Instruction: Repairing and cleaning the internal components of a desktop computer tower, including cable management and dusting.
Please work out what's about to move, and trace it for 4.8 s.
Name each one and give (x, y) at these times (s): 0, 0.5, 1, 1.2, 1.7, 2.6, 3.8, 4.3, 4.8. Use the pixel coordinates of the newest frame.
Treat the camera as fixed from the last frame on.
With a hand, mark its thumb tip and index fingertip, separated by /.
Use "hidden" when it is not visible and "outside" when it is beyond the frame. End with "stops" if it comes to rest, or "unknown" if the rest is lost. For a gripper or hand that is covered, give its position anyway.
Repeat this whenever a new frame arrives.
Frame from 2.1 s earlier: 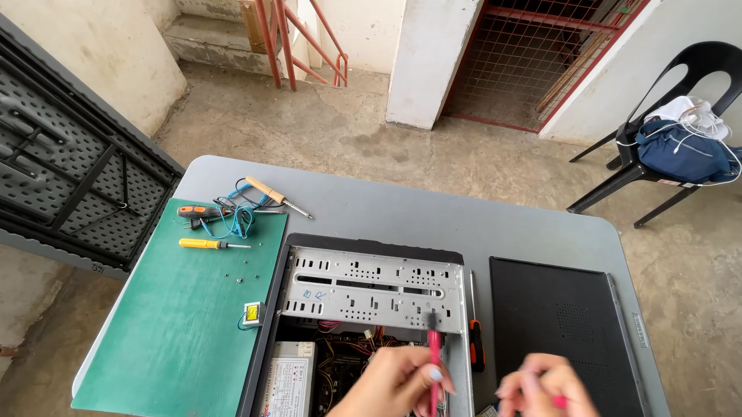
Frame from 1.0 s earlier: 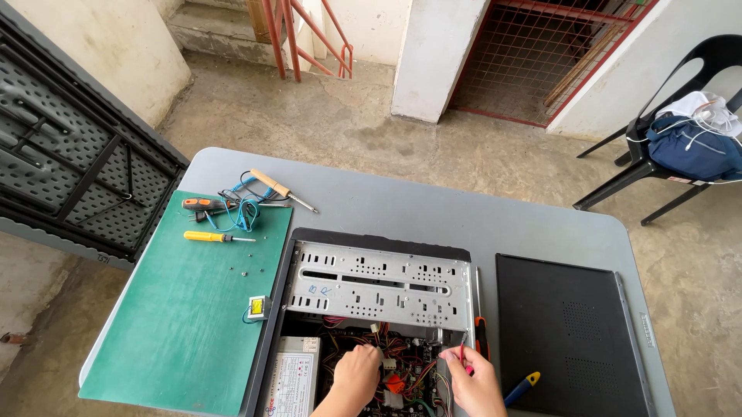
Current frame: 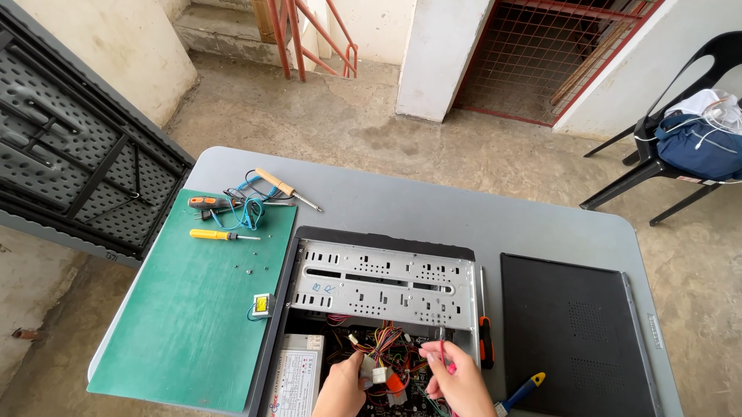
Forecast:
red SATA data cable: (446, 361) (406, 366) (404, 369) (409, 369) (488, 373) (434, 366) (448, 402) (447, 380) (447, 380)
bundle of colored power wires with connectors: (381, 363) (382, 378) (384, 374) (385, 373) (387, 370) (395, 390) stops
left hand: (356, 382)/(367, 362) (358, 396)/(361, 383) (360, 347)/(366, 318) (353, 352)/(363, 322) (353, 345)/(361, 341) (416, 338)/(423, 331) (414, 343)/(418, 348) (401, 352)/(420, 355) (402, 355)/(418, 356)
right hand: (431, 356)/(420, 349) (399, 368)/(397, 359) (398, 370)/(397, 352) (400, 368)/(397, 353) (468, 360)/(453, 355) (428, 363)/(426, 388) (436, 365)/(421, 362) (431, 372)/(429, 361) (436, 365)/(430, 360)

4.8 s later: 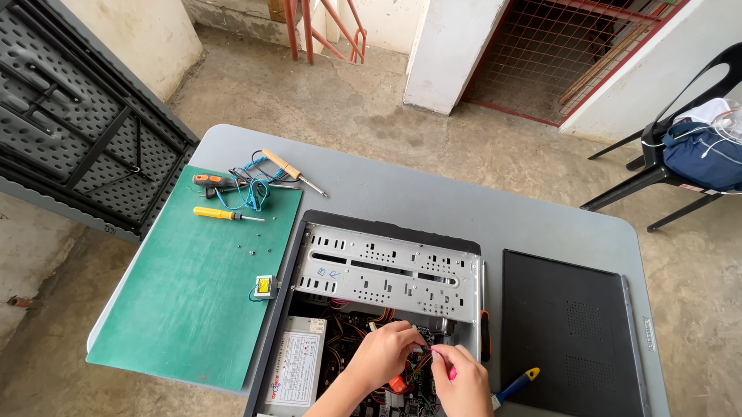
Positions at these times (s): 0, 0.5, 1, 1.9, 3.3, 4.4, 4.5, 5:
red SATA data cable: (448, 370) (462, 366) (448, 354) (427, 407) (424, 405) (422, 356) (421, 366) (421, 386)
left hand: (404, 343)/(420, 345) (386, 333)/(418, 322) (395, 347)/(403, 351) (384, 368)/(393, 368) (394, 366)/(399, 370) (403, 335)/(408, 328) (408, 328)/(414, 337) (420, 337)/(419, 338)
right hand: (437, 355)/(431, 350) (449, 350)/(445, 340) (434, 340)/(433, 332) (412, 334)/(407, 323) (408, 331)/(404, 322) (407, 346)/(408, 325) (406, 356)/(412, 330) (418, 363)/(435, 348)

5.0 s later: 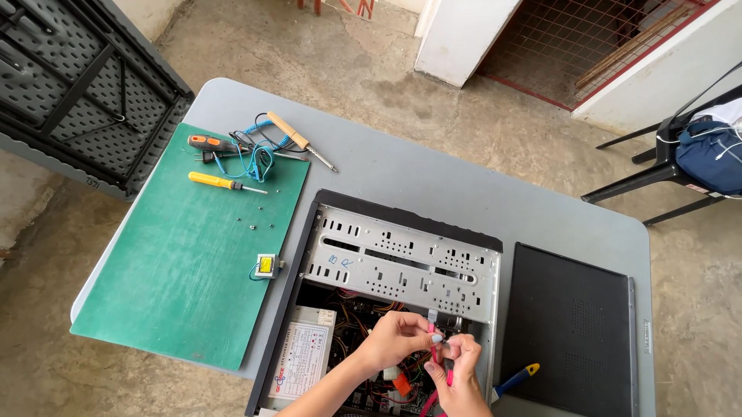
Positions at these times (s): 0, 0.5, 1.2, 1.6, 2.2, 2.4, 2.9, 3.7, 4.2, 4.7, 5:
red SATA data cable: (435, 388) (431, 402) (444, 411) (449, 414) (444, 396) (447, 380) (465, 402) (449, 406) (444, 389) stops
left hand: (439, 339)/(438, 340) (431, 333)/(437, 339) (432, 330)/(429, 337) (435, 344)/(431, 352) (452, 363)/(440, 368) (454, 353)/(441, 362) (424, 328)/(429, 331) (411, 312)/(417, 309) (404, 319)/(411, 313) stops
right hand: (430, 361)/(449, 348) (486, 388)/(480, 366) (501, 373)/(492, 362) (482, 374)/(476, 358) (452, 365)/(438, 360) (435, 385)/(437, 395) (446, 346)/(433, 363) (455, 358)/(432, 352) (448, 348)/(440, 362) (447, 349)/(437, 360) (447, 353)/(433, 349)

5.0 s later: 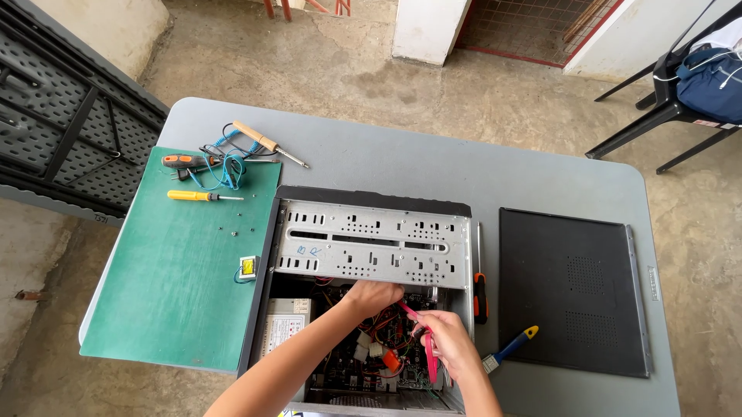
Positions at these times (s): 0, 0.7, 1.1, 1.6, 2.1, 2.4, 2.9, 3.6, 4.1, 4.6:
red SATA data cable: (431, 360) (432, 360) (432, 359) (416, 374) (369, 375) (367, 376) (367, 373) (365, 370) stops
left hand: (387, 294)/(392, 292) (386, 295)/(391, 292) (386, 296)/(392, 291) (386, 297)/(392, 292) (382, 295)/(389, 292) (380, 292)/(385, 293) (381, 294)/(385, 289) (377, 296)/(383, 290) (353, 308)/(364, 299) (370, 302)/(385, 292)
right hand: (419, 322)/(407, 321) (420, 319)/(409, 313) (419, 318)/(410, 311) (410, 321)/(408, 313) (381, 337)/(394, 313) (383, 336)/(397, 315) (388, 332)/(402, 312) stops

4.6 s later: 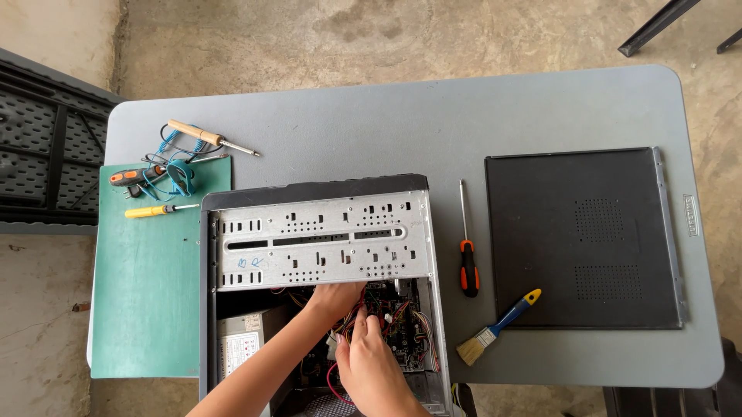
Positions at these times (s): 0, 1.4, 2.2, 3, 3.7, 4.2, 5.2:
red SATA data cable: (329, 374) (375, 365) (329, 378) (333, 376) (360, 374) (347, 402) (343, 404)
left hand: (345, 292)/(361, 278) (349, 280)/(361, 265) (350, 283)/(357, 270) (337, 287)/(350, 282) (335, 299)/(358, 295) (364, 332)/(370, 349) (356, 355)/(356, 343)
right hand: (337, 338)/(360, 308) (413, 338)/(408, 318) (382, 376)/(381, 360) (380, 364)/(378, 352) (399, 371)/(395, 356) (379, 369)/(403, 361) (369, 367)/(374, 353)

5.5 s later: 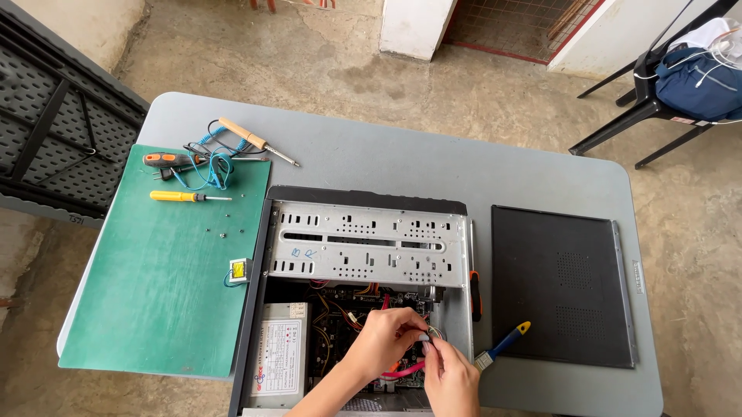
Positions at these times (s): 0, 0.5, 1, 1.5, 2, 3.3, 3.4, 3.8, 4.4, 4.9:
red SATA data cable: (401, 373) (396, 362) (401, 357) (396, 353) (394, 351) (389, 368) (386, 369) (385, 363) (394, 364) (395, 363)
left hand: (421, 332)/(424, 329) (390, 299)/(404, 297) (416, 302)/(430, 291) (439, 286)/(451, 294) (437, 286)/(448, 293) stops
right hand: (428, 348)/(430, 340) (435, 331)/(431, 338) (434, 317)/(436, 325) (437, 312)/(437, 319) (435, 310)/(433, 319) (418, 323)/(426, 320) (421, 323)/(429, 321) (424, 308)/(429, 316) (435, 313)/(434, 312) (434, 311)/(434, 309)

